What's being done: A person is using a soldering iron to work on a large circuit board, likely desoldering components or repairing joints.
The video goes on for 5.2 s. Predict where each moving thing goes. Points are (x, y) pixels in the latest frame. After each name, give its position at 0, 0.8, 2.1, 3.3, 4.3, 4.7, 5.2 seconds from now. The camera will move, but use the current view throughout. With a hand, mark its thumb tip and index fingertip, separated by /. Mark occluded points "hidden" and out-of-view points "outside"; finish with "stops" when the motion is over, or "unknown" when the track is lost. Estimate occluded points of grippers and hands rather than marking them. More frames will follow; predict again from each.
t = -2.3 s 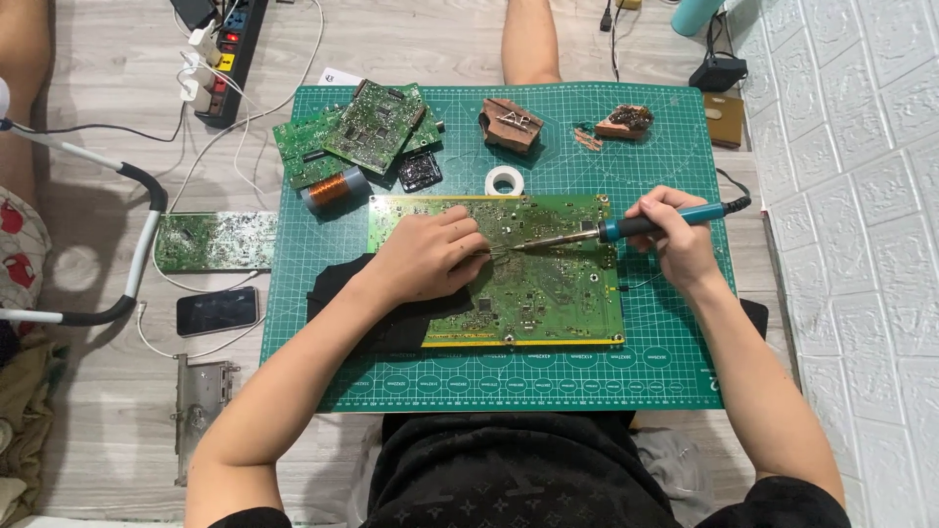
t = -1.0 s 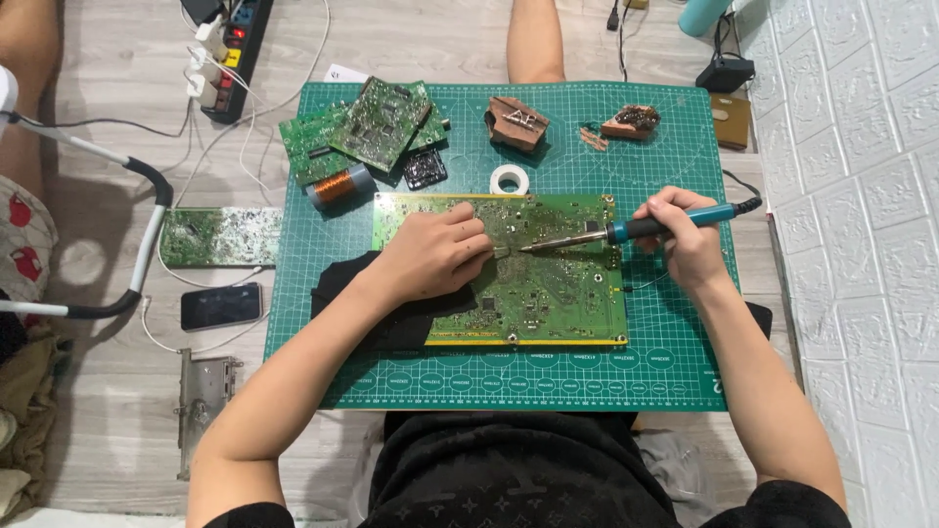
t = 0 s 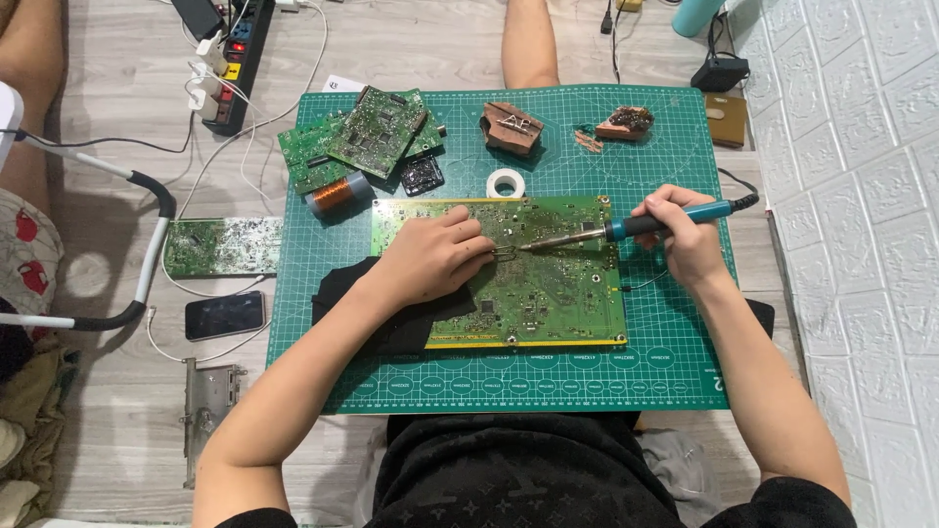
right hand: (650, 196)/(639, 214) (643, 199)/(632, 215) (646, 198)/(636, 214) (657, 197)/(644, 214) (665, 196)/(650, 210) (655, 207)/(643, 212) (645, 216)/(638, 211)

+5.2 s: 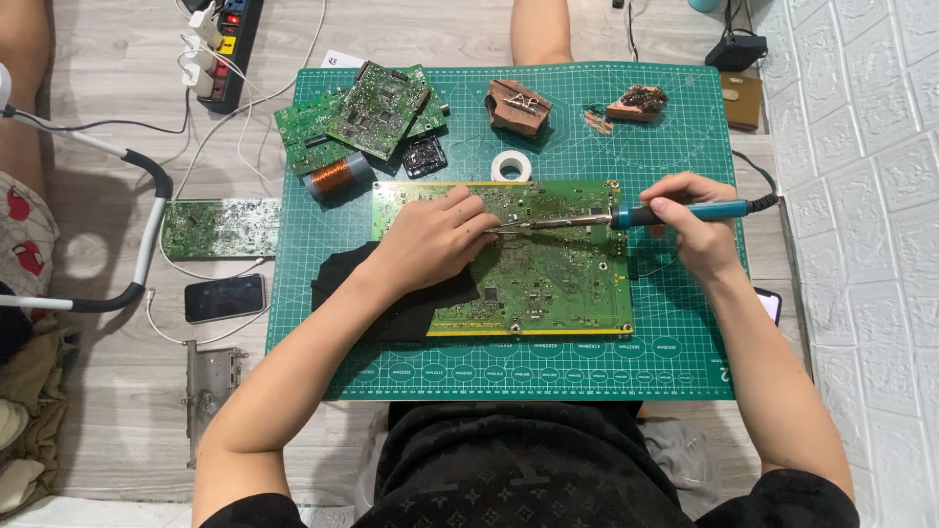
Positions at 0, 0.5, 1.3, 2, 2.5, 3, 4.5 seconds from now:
teal soldering iron: (625, 219) (630, 217) (625, 214) (629, 214) (628, 214) (640, 208) (644, 215)
metal tweezers: (496, 229) (495, 229) (497, 230) (496, 229) (493, 232) (494, 233) (471, 205)
left hand: (495, 228)/(488, 221) (491, 227)/(482, 223) (496, 231)/(487, 227) (491, 226)/(485, 222) (492, 229)/(483, 225) (492, 232)/(481, 227) (472, 207)/(457, 203)
right hand: (652, 200)/(645, 195) (662, 198)/(651, 193) (662, 187)/(646, 189) (661, 190)/(648, 189) (658, 191)/(643, 189) (674, 166)/(657, 180) (680, 201)/(665, 197)

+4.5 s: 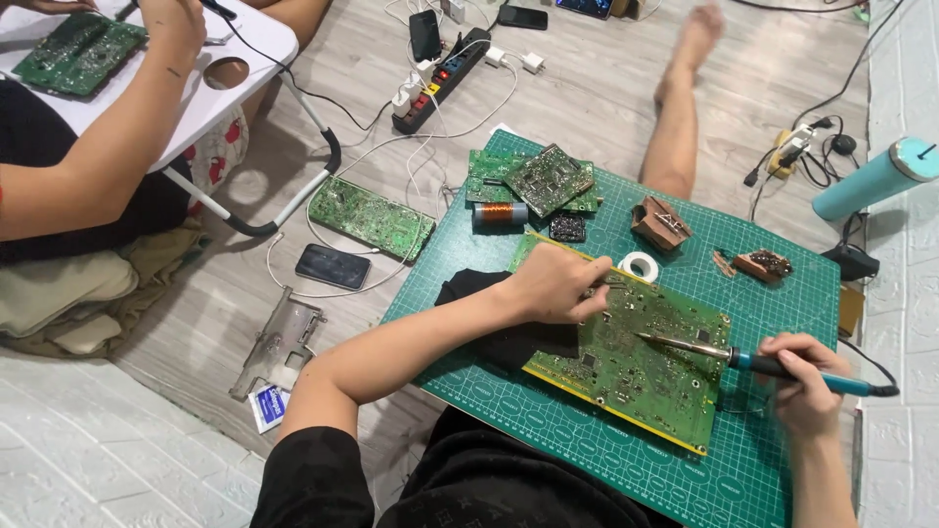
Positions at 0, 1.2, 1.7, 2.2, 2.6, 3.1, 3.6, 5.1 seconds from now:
teal soldering iron: (744, 359) (744, 353) (764, 352) (754, 354) (756, 356) (766, 365) (759, 362) (765, 357)
right hand: (785, 361)/(771, 352) (784, 342)/(766, 368) (804, 339)/(790, 361) (796, 343)/(774, 355) (798, 345)/(782, 362) (809, 352)/(790, 368) (806, 351)/(782, 364) (815, 346)/(794, 378)

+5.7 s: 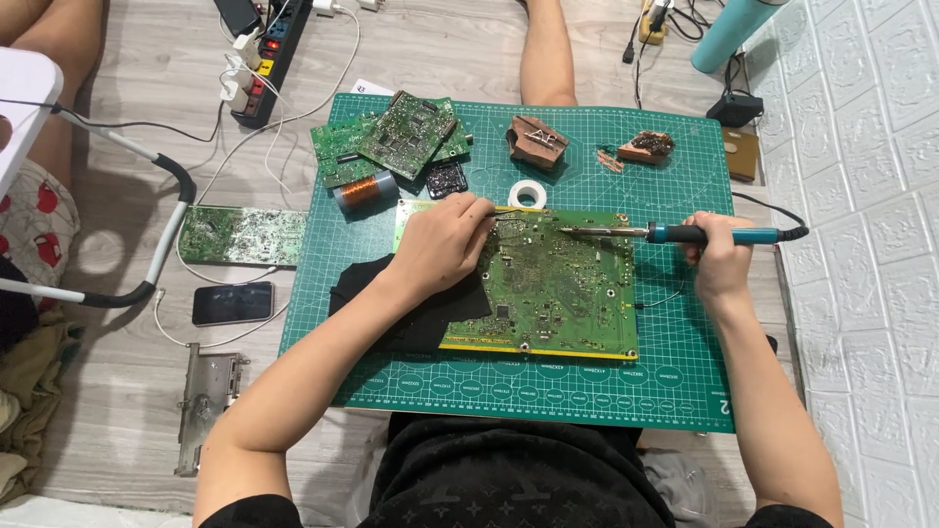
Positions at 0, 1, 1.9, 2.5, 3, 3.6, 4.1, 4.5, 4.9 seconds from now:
teal soldering iron: (660, 232) (669, 215) (670, 214) (670, 216) stops
right hand: (699, 211)/(689, 244) (715, 198)/(692, 230) (718, 196)/(695, 228) (717, 195)/(695, 230) (718, 193)/(697, 227) (719, 197)/(701, 218) (721, 198)/(702, 223) stops

